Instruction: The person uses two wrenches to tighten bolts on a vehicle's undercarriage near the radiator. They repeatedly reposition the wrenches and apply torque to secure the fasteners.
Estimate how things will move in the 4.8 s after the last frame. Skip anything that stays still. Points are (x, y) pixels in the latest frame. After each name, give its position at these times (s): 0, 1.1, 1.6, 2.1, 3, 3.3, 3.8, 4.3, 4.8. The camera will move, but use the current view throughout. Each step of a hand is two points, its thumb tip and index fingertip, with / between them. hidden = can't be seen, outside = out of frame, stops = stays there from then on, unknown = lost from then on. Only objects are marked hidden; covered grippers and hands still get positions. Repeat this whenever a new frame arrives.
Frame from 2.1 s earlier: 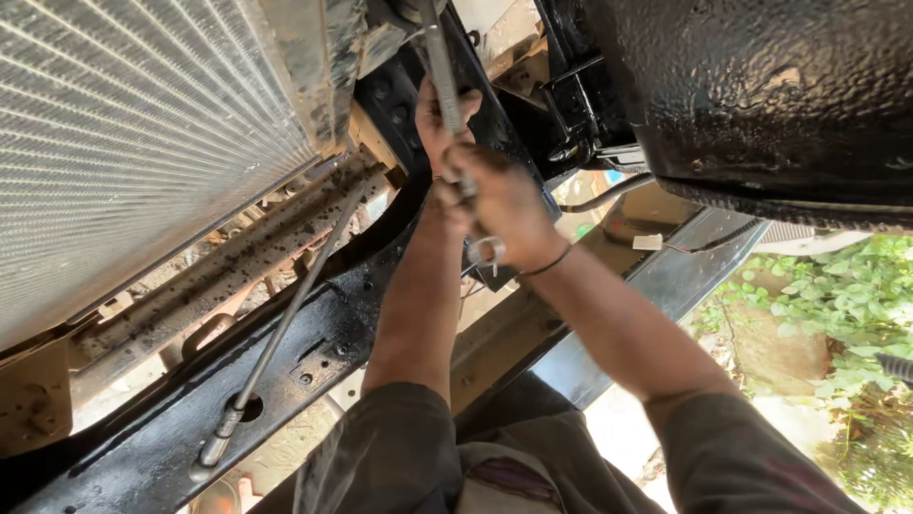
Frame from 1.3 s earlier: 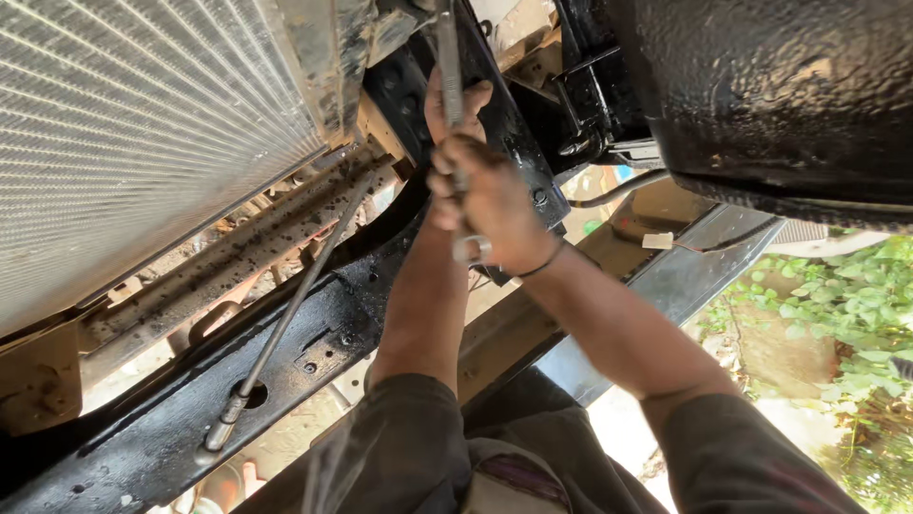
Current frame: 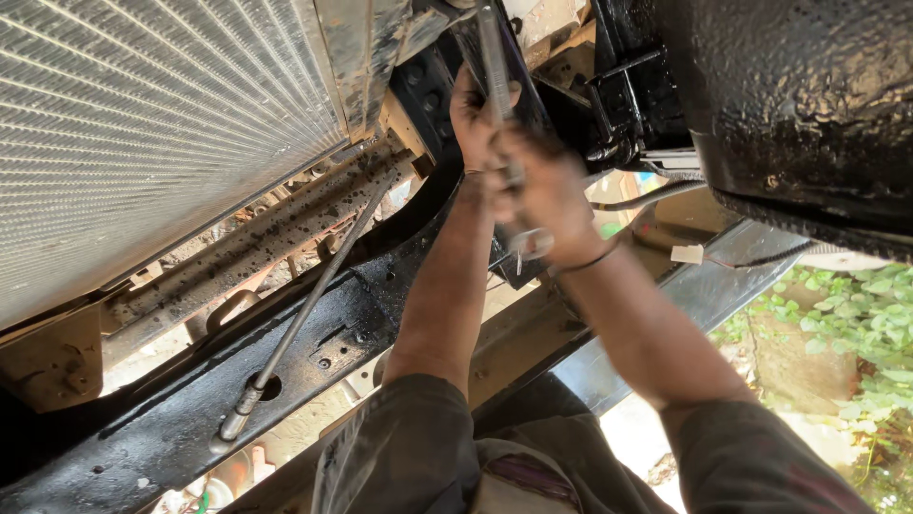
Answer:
long silver combination wrench: (501, 114) (537, 103) (438, 116) (551, 93) (449, 102) (541, 101) (540, 99) (515, 115) (488, 112)
left hand: (505, 86)/(487, 52) (501, 84)/(493, 52) (476, 122)/(442, 136) (501, 81)/(494, 60) (474, 121)/(463, 94) (503, 82)/(492, 51) (504, 82)/(496, 54) (503, 81)/(491, 49) (495, 93)/(482, 55)
right hand: (490, 126)/(482, 146) (540, 104)/(539, 144) (433, 117)/(428, 149) (554, 98)/(555, 141) (443, 118)/(438, 147) (546, 117)/(543, 158) (552, 103)/(553, 145) (513, 120)/(504, 148) (492, 131)/(486, 163)

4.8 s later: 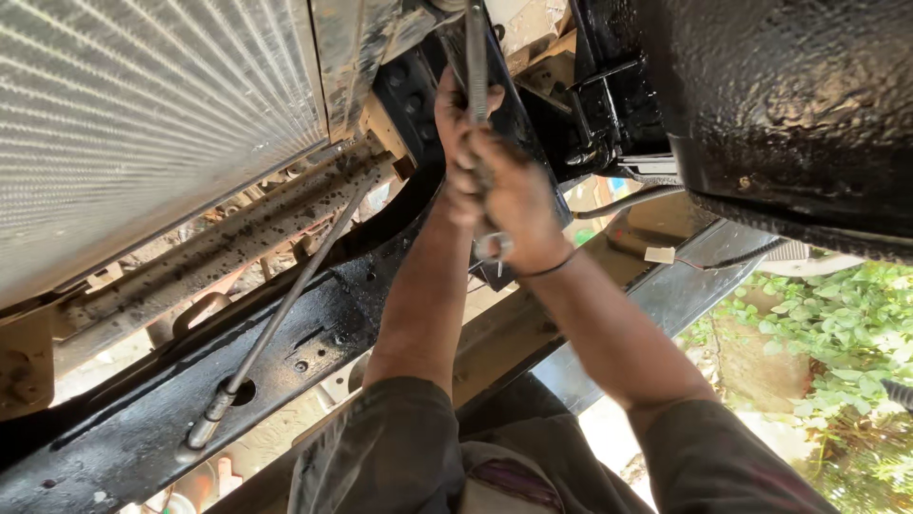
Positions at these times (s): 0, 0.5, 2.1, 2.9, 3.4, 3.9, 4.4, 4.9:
long silver combination wrench: (479, 117) (474, 121) (485, 125) (446, 123) (461, 125) (466, 120) (509, 120) (495, 129)
left hand: (484, 100)/(471, 63) (483, 101)/(482, 74) (484, 89)/(477, 69) (438, 130)/(436, 102) (452, 112)/(435, 80) (477, 95)/(460, 65) (492, 90)/(488, 59) (496, 92)/(488, 54)
right hand: (482, 135)/(476, 166) (469, 124)/(469, 153) (486, 129)/(482, 164) (448, 133)/(443, 160) (454, 129)/(446, 157) (469, 138)/(463, 169) (510, 125)/(504, 156) (498, 133)/(492, 162)

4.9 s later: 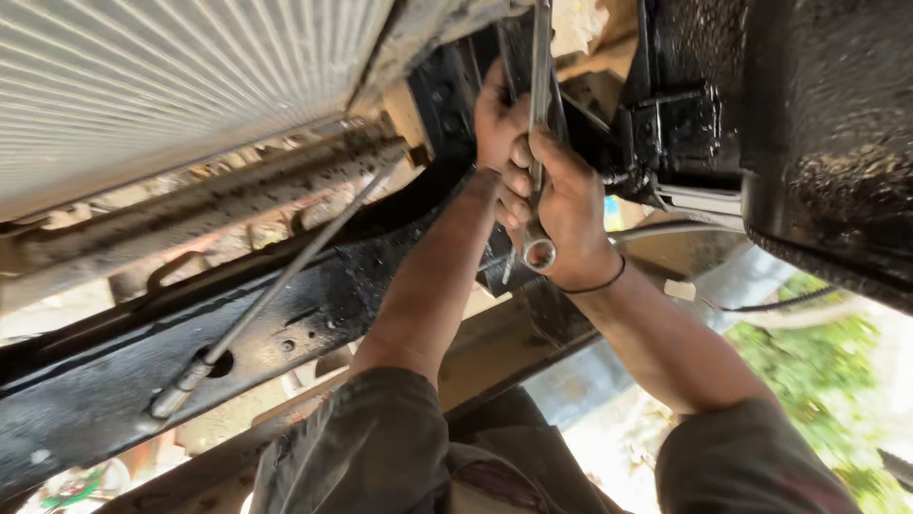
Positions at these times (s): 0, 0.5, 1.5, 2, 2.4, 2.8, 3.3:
long silver combination wrench: (539, 123) (509, 103) (538, 350) (519, 371) (507, 360) (518, 366) (517, 377)
smaller metal wrench: hidden hidden (338, 398) (306, 455) (278, 506) outside outside
left hand: (533, 84)/(531, 42) (523, 94)/(513, 75) (351, 425)/(351, 411) (300, 502)/(293, 491) (298, 511)/(288, 503) outside outside
right hand: (542, 128)/(529, 157) (491, 98)/(482, 138) (527, 400)/(528, 401) (517, 412)/(522, 408) (509, 400)/(518, 397) (510, 398)/(526, 403) (507, 402)/(524, 416)

